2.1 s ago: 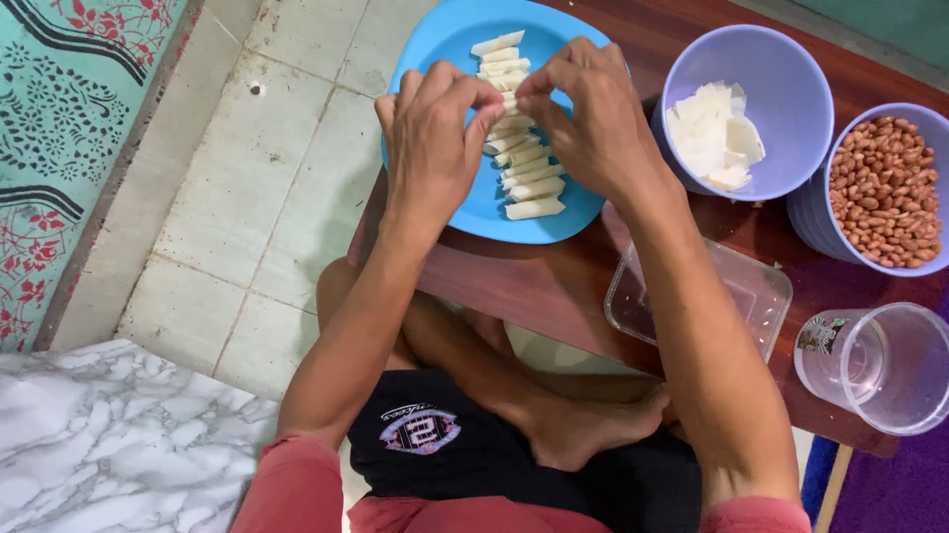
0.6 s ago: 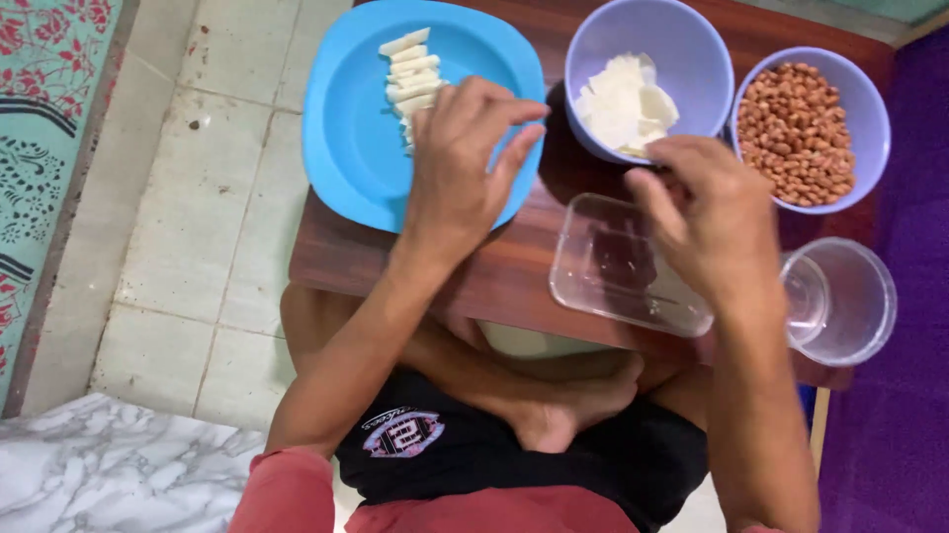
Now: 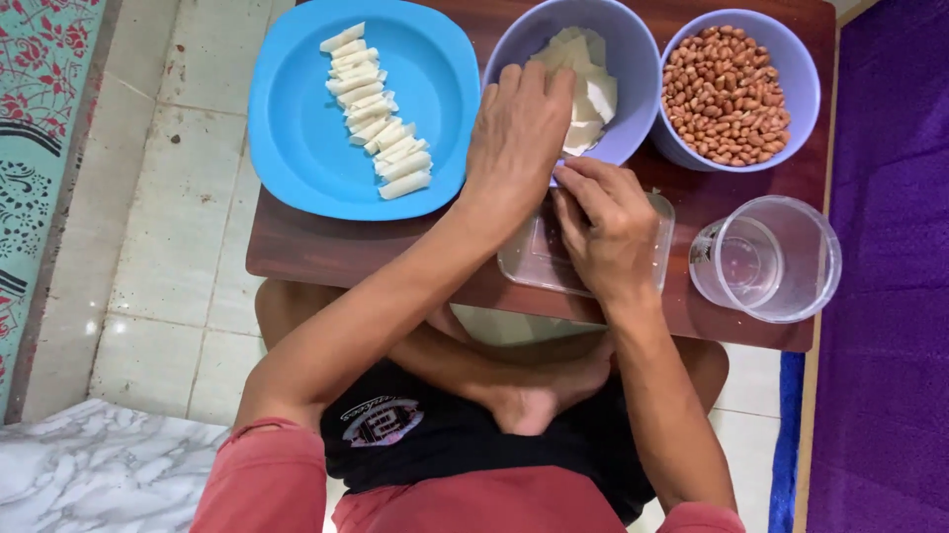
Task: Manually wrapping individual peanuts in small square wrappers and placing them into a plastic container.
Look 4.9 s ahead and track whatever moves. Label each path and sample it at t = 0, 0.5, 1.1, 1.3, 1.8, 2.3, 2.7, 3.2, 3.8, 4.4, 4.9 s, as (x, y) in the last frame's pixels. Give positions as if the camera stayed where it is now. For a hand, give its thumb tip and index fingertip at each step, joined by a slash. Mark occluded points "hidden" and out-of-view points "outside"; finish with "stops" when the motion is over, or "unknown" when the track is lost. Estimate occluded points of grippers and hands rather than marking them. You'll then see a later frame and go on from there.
small white square wrapper: hidden (578, 132) (621, 215) (616, 230) (611, 221) (616, 206) (615, 206) (601, 199) (604, 218) stops
left hand: (550, 114)/(559, 92) (581, 107)/(555, 121) (620, 204)/(635, 168) (616, 227)/(629, 160) (620, 216)/(639, 176) (612, 225)/(622, 187) (612, 222)/(619, 188) (593, 188)/(596, 187) (607, 209)/(605, 212) (605, 209)/(606, 212) (608, 215)/(613, 216)
right hand: (561, 193)/(560, 167) (597, 199)/(592, 144) (646, 216)/(662, 180) (650, 209)/(657, 181) (633, 204)/(649, 171) (635, 215)/(673, 177) (627, 220)/(654, 187) (610, 210)/(640, 180) (622, 211)/(636, 191) (615, 203)/(626, 185) (618, 212)/(629, 193)

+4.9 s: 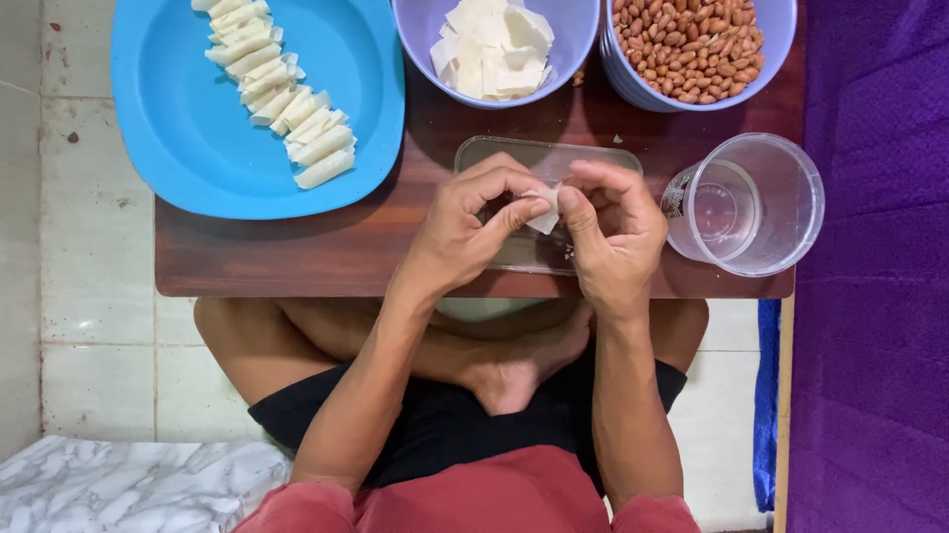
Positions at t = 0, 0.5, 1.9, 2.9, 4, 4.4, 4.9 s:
left hand: (548, 203)/(555, 202) (550, 205)/(549, 203) (538, 179)/(515, 217) (523, 169)/(527, 203) (547, 197)/(553, 187) (541, 190)/(545, 187) (531, 181)/(531, 181)
right hand: (564, 191)/(574, 167) (557, 189)/(558, 180) (573, 186)/(576, 135) (551, 193)/(588, 132) (573, 189)/(608, 144) (574, 190)/(606, 144) (563, 190)/(594, 142)

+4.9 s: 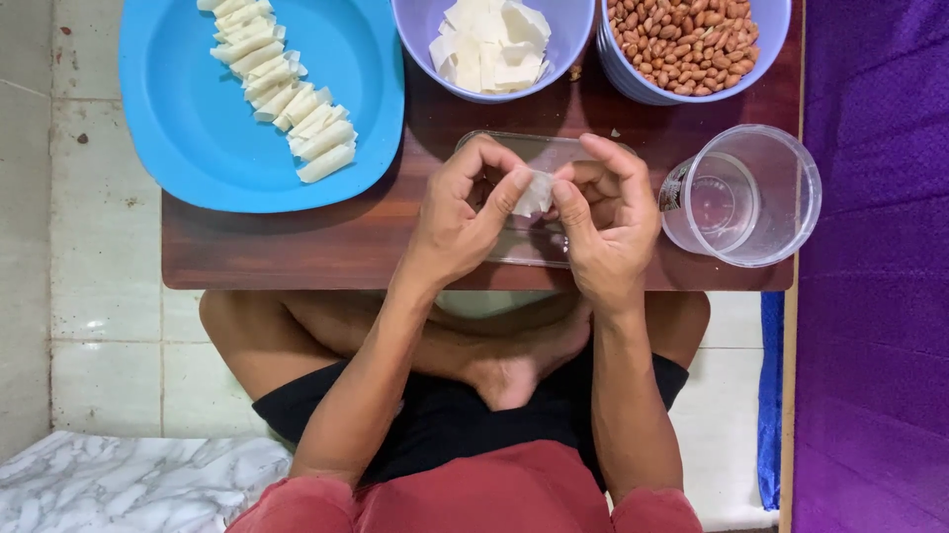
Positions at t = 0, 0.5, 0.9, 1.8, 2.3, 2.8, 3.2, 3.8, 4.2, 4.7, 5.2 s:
small white square wrapper: (534, 194) (535, 209) (538, 221) (547, 187) (550, 170) (553, 174) (551, 170) (551, 181) (545, 176) (602, 83) (536, 58)
left hand: (527, 174)/(527, 174) (532, 175)/(505, 212) (545, 189)/(498, 233) (549, 199)/(541, 209) (537, 180)/(545, 176) (541, 194)/(545, 161) (546, 195)/(546, 181) (538, 190)/(542, 176) (520, 161)/(526, 142) (492, 148)/(498, 138) (485, 188)/(493, 169)
right hand: (560, 183)/(590, 135) (558, 186)/(574, 138) (561, 183)/(569, 139) (574, 177)/(591, 133) (571, 181)/(600, 137) (568, 190)/(605, 143) (565, 188)/(610, 143) (575, 184)/(614, 145) (573, 177)/(612, 137) (637, 90)/(672, 54) (526, 84)/(529, 83)

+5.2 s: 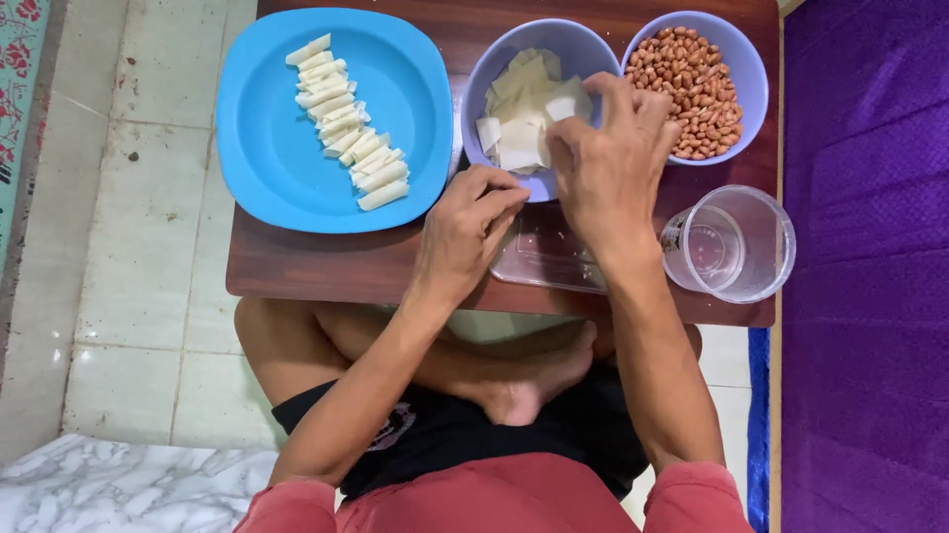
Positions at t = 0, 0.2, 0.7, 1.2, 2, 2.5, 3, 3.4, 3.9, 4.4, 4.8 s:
small white square wrapper: (564, 110) (567, 117) (606, 133) (597, 138) (583, 164) (573, 227) (577, 232) (574, 230) (568, 239) (557, 236) (570, 248)
left hand: (515, 209)/(525, 193) (516, 207)/(524, 190) (532, 198)/(536, 187) (536, 193)/(533, 184) (537, 172)/(535, 152) (572, 205)/(546, 248) (586, 227)/(561, 246) (567, 209)/(554, 254) (570, 214)/(548, 258) (561, 216)/(560, 235) (574, 236)/(571, 241)
right hand: (554, 129)/(556, 129) (597, 122)/(589, 111) (629, 122)/(622, 119) (616, 133)/(615, 125) (597, 167)/(603, 140) (581, 227)/(592, 194) (594, 233)/(613, 196) (585, 240)/(612, 198) (578, 237)/(601, 197) (562, 238)/(564, 237) (588, 225)/(579, 230)

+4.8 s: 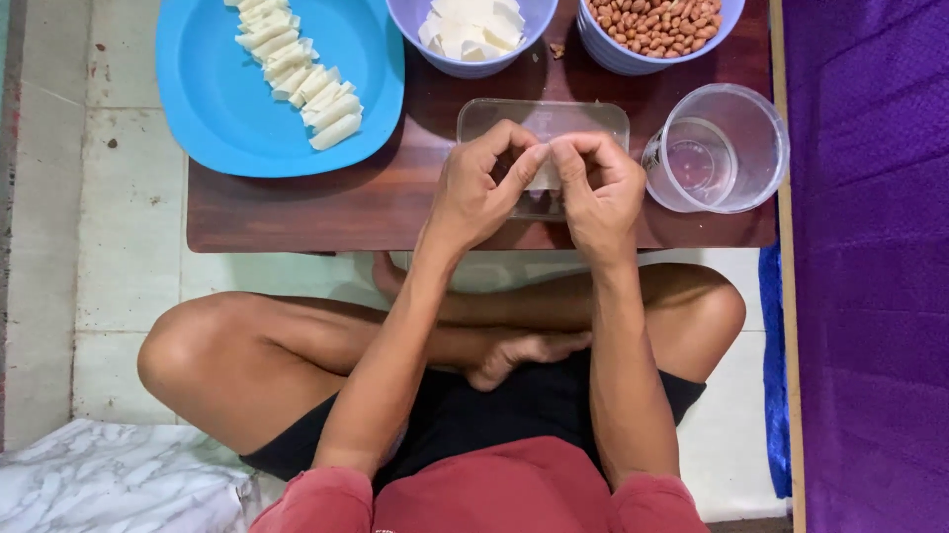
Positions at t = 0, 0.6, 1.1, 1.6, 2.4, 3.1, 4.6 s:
small white square wrapper: (543, 169) (540, 161) (529, 154) (534, 161) (537, 160) (538, 145) (538, 154)
left hand: (542, 150)/(541, 158) (539, 129)/(535, 147) (524, 122)/(520, 143) (535, 129)/(515, 166) (539, 125)/(506, 179) (523, 116)/(503, 170) (530, 125)/(503, 177)
right hand: (560, 143)/(553, 152) (563, 133)/(546, 155) (549, 135)/(537, 175) (556, 136)/(549, 176) (557, 143)/(553, 195) (546, 150)/(539, 166) (530, 159)/(533, 199)

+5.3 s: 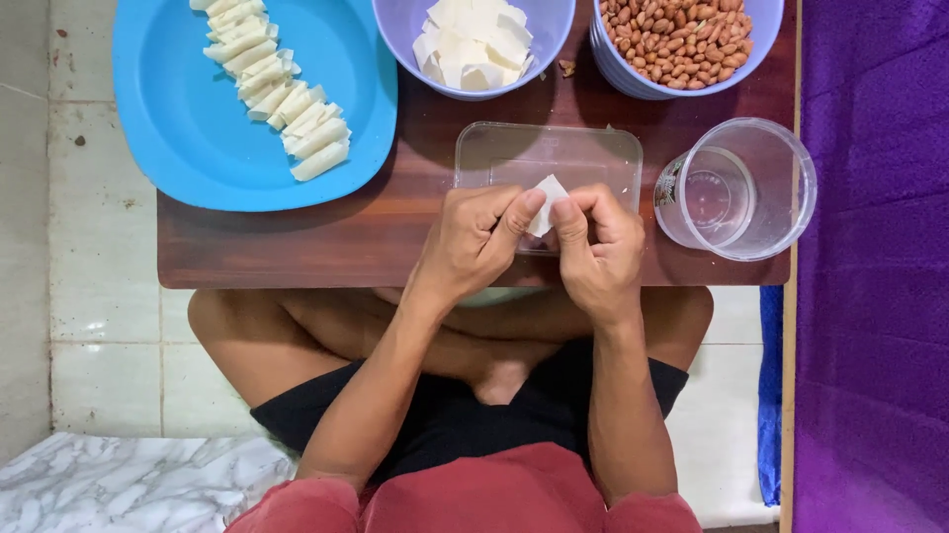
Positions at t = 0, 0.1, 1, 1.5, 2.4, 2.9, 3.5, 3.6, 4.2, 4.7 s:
small white square wrapper: (546, 204) (539, 212) (539, 213) (533, 209) (546, 191) (534, 202) (538, 195) (536, 194) (531, 179) (531, 179)
left hand: (539, 189)/(513, 245) (536, 191)/(510, 234) (539, 190)/(532, 215) (531, 182)/(523, 209) (544, 194)/(550, 176) (510, 162)/(537, 156) (520, 167)/(540, 170) (524, 165)/(541, 171) (601, 41)/outside (599, 20)/outside
right hand: (557, 197)/(547, 227) (550, 202)/(544, 229) (558, 195)/(548, 212) (546, 199)/(542, 218) (554, 196)/(566, 166) (564, 202)/(547, 203) (550, 198)/(551, 199) (548, 206)/(549, 201) (692, 50)/(686, 25) (665, 21)/outside

